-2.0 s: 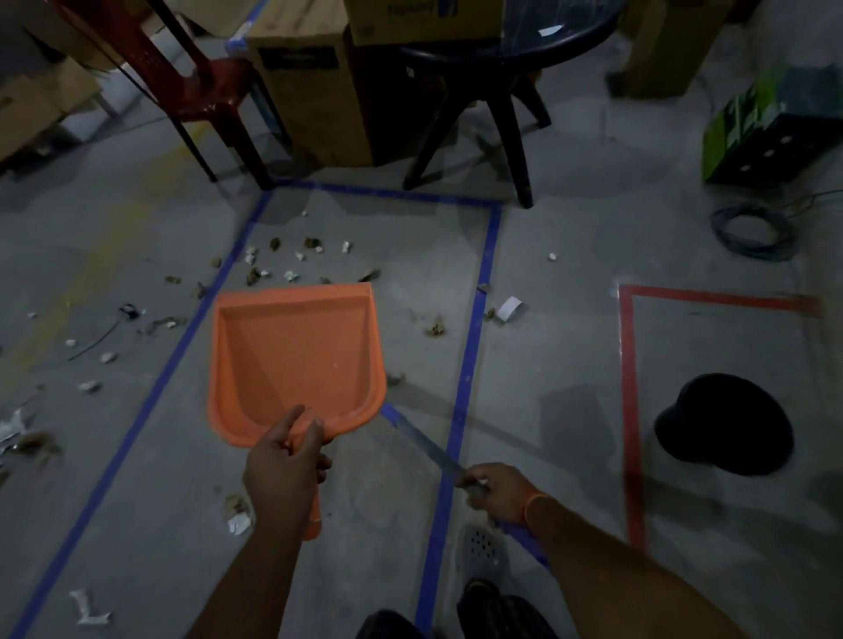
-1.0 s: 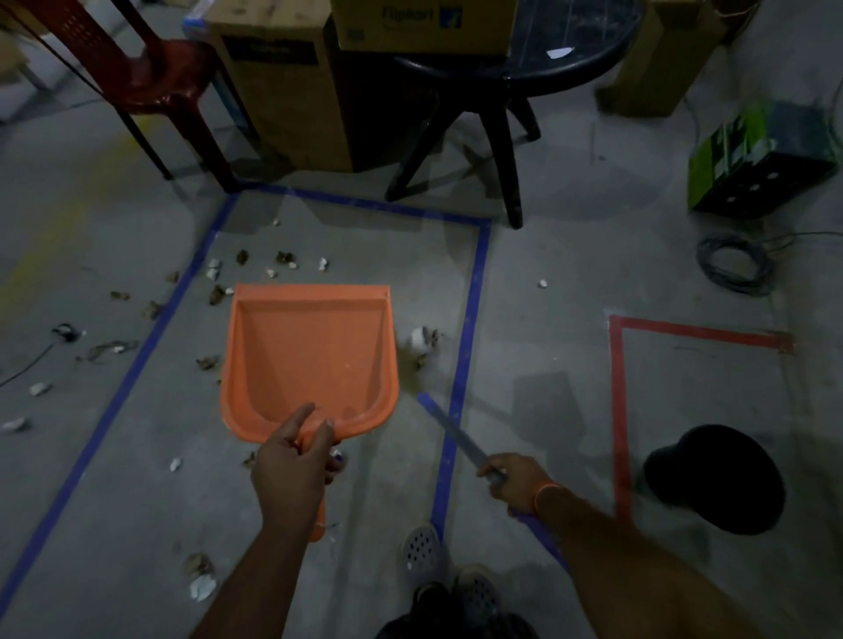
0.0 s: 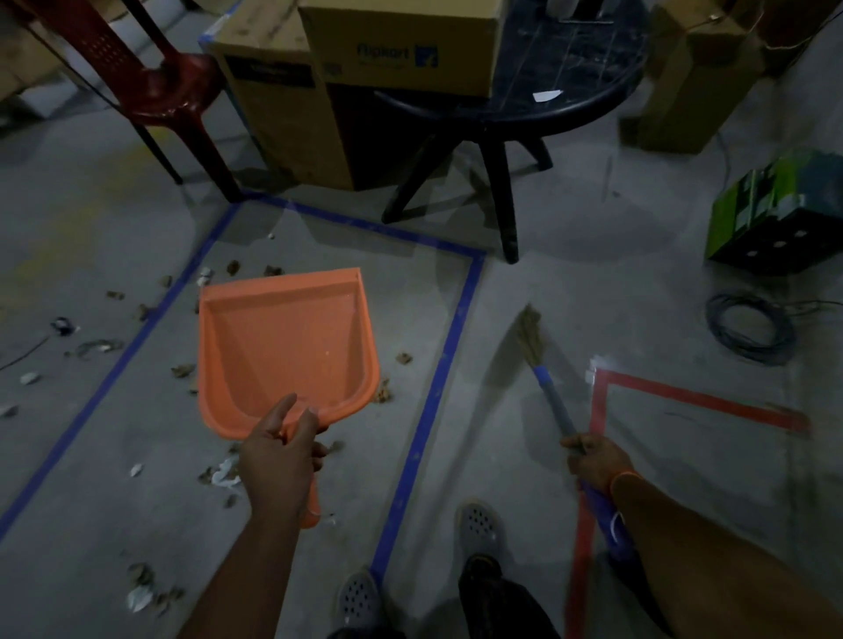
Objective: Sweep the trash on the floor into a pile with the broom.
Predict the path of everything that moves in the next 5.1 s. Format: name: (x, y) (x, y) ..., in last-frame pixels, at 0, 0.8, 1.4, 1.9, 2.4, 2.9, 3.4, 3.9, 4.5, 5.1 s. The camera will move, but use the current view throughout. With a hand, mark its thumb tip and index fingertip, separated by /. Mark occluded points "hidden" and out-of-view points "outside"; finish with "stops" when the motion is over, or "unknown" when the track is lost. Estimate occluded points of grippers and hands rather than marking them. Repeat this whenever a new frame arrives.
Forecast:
orange plastic dustpan: (287, 356) (31, 494) outside (17, 405) (71, 308) (77, 274) (16, 231) (29, 224) (23, 253) outside
grass broom with blue and grey handle: (560, 412) (269, 507) (329, 384) (252, 376) (292, 256) (280, 267) (232, 208) (259, 182) (178, 213) (189, 226)
left hand: (308, 408)/(292, 392) (67, 544)/(51, 526) outside (71, 425)/(49, 429) (119, 329)/(101, 331) (118, 286)/(104, 292) (68, 243)/(50, 250) (79, 229)/(62, 238) (75, 244)/(60, 269) (27, 258)/(17, 286)
right hand: (577, 466)/(567, 449) (322, 549)/(306, 546) (358, 416)/(348, 410) (304, 384)/(291, 387) (338, 280)/(327, 278) (324, 278)/(314, 278) (279, 214)/(268, 216) (290, 187)/(283, 192) (229, 202)/(218, 206) (236, 215)/(224, 219)

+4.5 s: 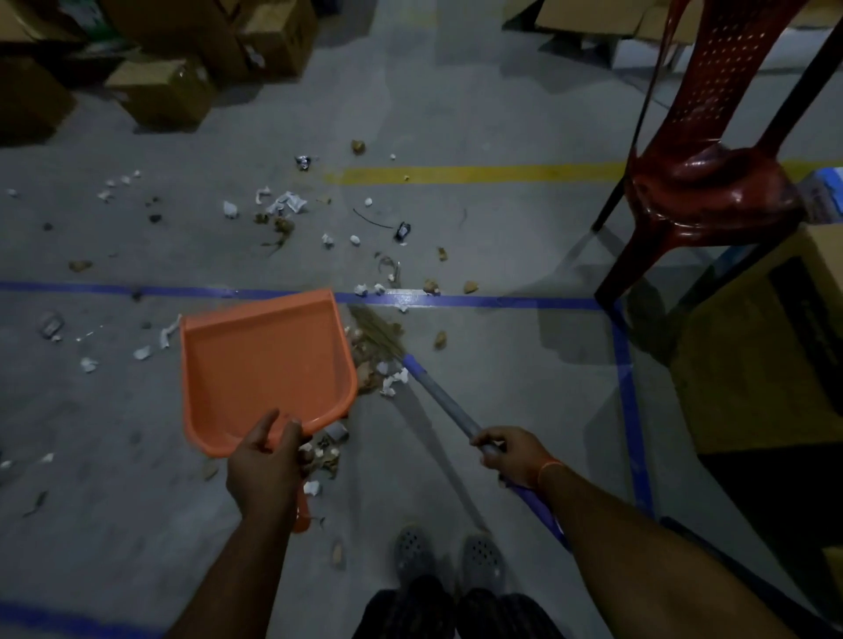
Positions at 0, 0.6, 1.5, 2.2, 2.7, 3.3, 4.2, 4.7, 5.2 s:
orange plastic dustpan: (267, 377) (252, 339) (281, 269) (275, 256) (258, 211) (215, 198) (224, 150) (234, 118) (230, 132)
grass broom with blue and grey handle: (448, 404) (454, 400) (528, 322) (427, 281) (459, 229) (358, 234) (359, 186) (391, 149) (376, 187)
left hand: (293, 418)/(272, 408) (271, 375)/(257, 368) (303, 304)/(286, 299) (307, 283)/(286, 283) (285, 235)/(267, 235) (245, 213)/(227, 220) (256, 162)/(237, 170) (265, 132)/(246, 139) (260, 146)/(243, 154)
right hand: (490, 461)/(477, 450) (488, 456)/(476, 444) (551, 368)/(541, 361) (476, 305)/(464, 303) (485, 256)/(477, 251) (405, 247)/(394, 247) (400, 192)/(385, 193) (435, 155)/(424, 157) (421, 192)/(408, 185)

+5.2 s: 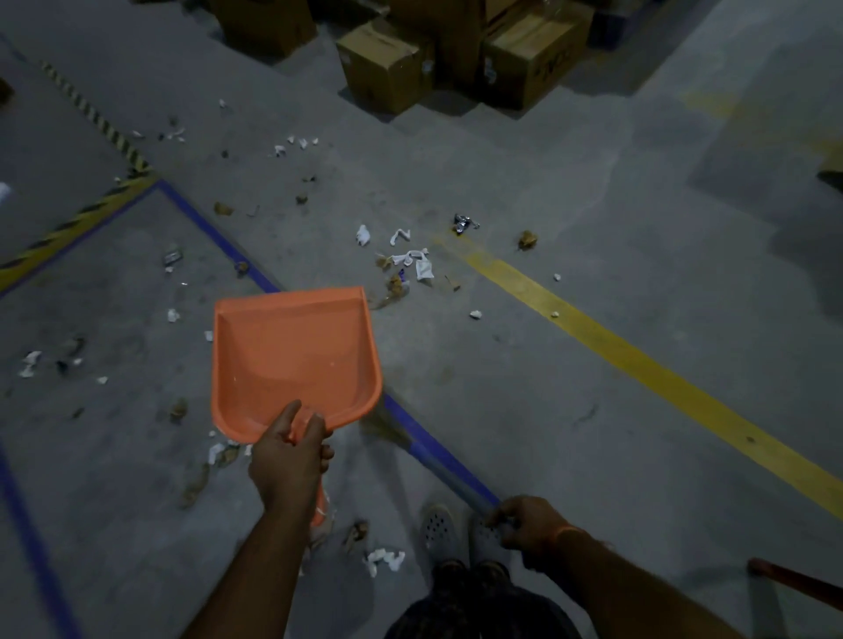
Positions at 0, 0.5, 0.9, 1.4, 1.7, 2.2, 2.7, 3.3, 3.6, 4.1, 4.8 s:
orange plastic dustpan: (296, 366) (306, 339) (340, 294) (367, 247) (376, 240) (359, 236) (328, 212) (317, 188) (312, 196) (246, 252) (199, 294)
grass broom with blue and grey handle: (457, 481) (525, 394) (600, 365) (517, 345) (612, 305) (542, 319) (517, 272) (546, 228) (471, 243) (388, 299) (394, 340)
left hand: (316, 413)/(297, 398) (325, 385)/(307, 368) (361, 334)/(342, 322) (388, 286)/(368, 276) (395, 279)/(375, 269) (381, 274)/(360, 265) (351, 241)/(332, 240) (343, 214)/(324, 214) (342, 219)/(323, 220) (288, 268)/(271, 275) (242, 312)/(225, 316)
right hand: (506, 544)/(493, 530) (557, 464)/(547, 451) (613, 415)/(606, 406) (570, 397)/(558, 387) (630, 361)/(623, 350) (580, 365)/(567, 358) (556, 319)/(545, 311) (570, 260)/(563, 256) (510, 268)/(499, 268) (432, 311)/(420, 313) (448, 356)/(431, 354)

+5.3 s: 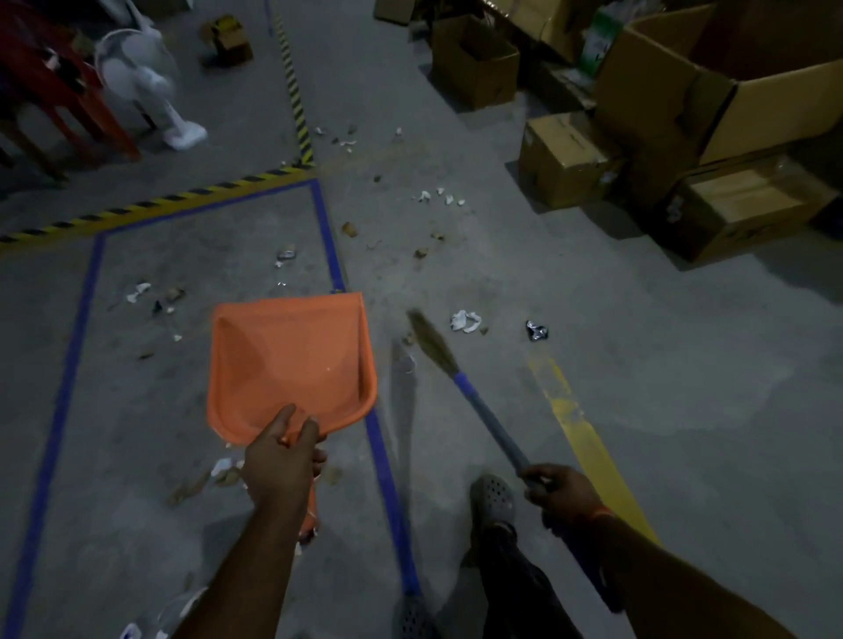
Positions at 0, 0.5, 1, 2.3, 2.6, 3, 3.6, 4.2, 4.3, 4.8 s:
orange plastic dustpan: (292, 372) (329, 296) (323, 283) (312, 163) (315, 125) (310, 106) (310, 102) (285, 115) (280, 119) (263, 133)
grass broom with blue and grey handle: (493, 426) (604, 358) (447, 366) (494, 189) (450, 200) (399, 189) (490, 130) (403, 162) (385, 174) (384, 163)
left hand: (312, 417)/(294, 402) (352, 334)/(333, 326) (347, 315)/(328, 310) (331, 187)/(318, 186) (339, 146)/(325, 145) (332, 124)/(318, 126) (330, 117)/(317, 120) (310, 131)/(295, 132) (305, 134)/(291, 134) (290, 147)/(277, 149)
right hand: (535, 499)/(526, 486) (615, 401)/(610, 394) (478, 402)/(467, 396) (509, 216)/(506, 213) (478, 218)/(472, 214) (440, 198)/(431, 199) (497, 146)/(497, 147) (429, 171)/(423, 175) (412, 181)/(406, 185) (421, 174)/(412, 171)

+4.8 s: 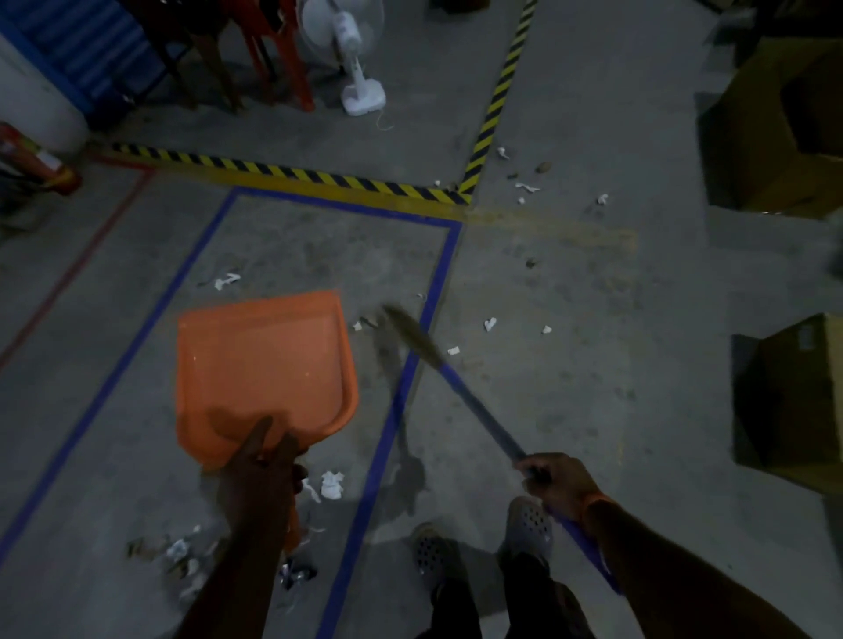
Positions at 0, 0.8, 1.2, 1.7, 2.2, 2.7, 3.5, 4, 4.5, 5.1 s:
orange plastic dustpan: (265, 381) (271, 427) (275, 402) (287, 395) (191, 419) (223, 347) (448, 119) (513, 58) (528, 45) (504, 56)
grass broom with blue and grey handle: (485, 418) (440, 499) (452, 489) (538, 483) (402, 467) (464, 344) (631, 204) (715, 155) (649, 142) (658, 96)
left hand: (290, 432)/(275, 415) (295, 485)/(277, 463) (302, 459)/(286, 438) (314, 447)/(299, 430) (227, 463)/(204, 449) (255, 391)/(238, 381) (469, 154)/(452, 150) (530, 85)/(512, 86) (553, 72)/(534, 71) (530, 78)/(510, 78)
right hand: (530, 489)/(519, 470) (490, 560)/(478, 543) (515, 557)/(500, 544) (568, 569)/(554, 550) (465, 527)/(450, 518) (484, 389)/(477, 378) (656, 254)/(651, 243) (727, 192)/(725, 188) (689, 165)/(676, 164) (679, 120)/(672, 117)

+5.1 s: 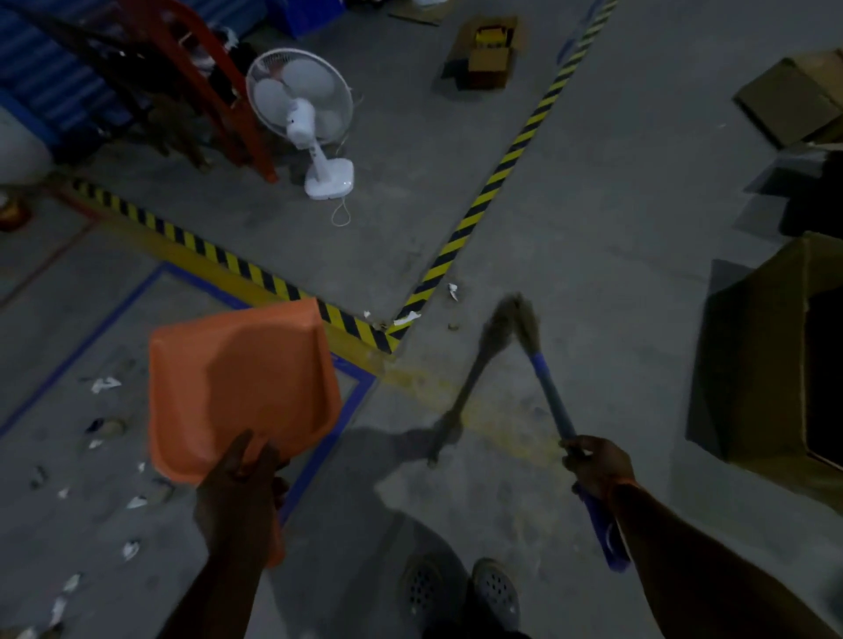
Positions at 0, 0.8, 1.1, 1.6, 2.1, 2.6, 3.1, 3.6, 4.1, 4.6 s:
orange plastic dustpan: (242, 393) (172, 411) (170, 391) (139, 384) (77, 429) (27, 474) (77, 501) outside outside outside
grass broom with blue and grey handle: (556, 406) (430, 386) (483, 332) (332, 388) (355, 341) (263, 424) (357, 475) outside outside outside
left hand: (271, 442)/(251, 424) (204, 457)/(187, 443) (199, 434)/(184, 420) (176, 417)/(159, 409) (110, 469)/(96, 456) (60, 522)/(44, 503) (106, 558)/(94, 536) outside outside outside
right hand: (569, 465)/(565, 450) (474, 446)/(468, 436) (498, 377)/(497, 366) (377, 410)/(371, 405) (377, 379)/(374, 370) (303, 454)/(300, 445) (391, 551)/(388, 537) outside outside outside

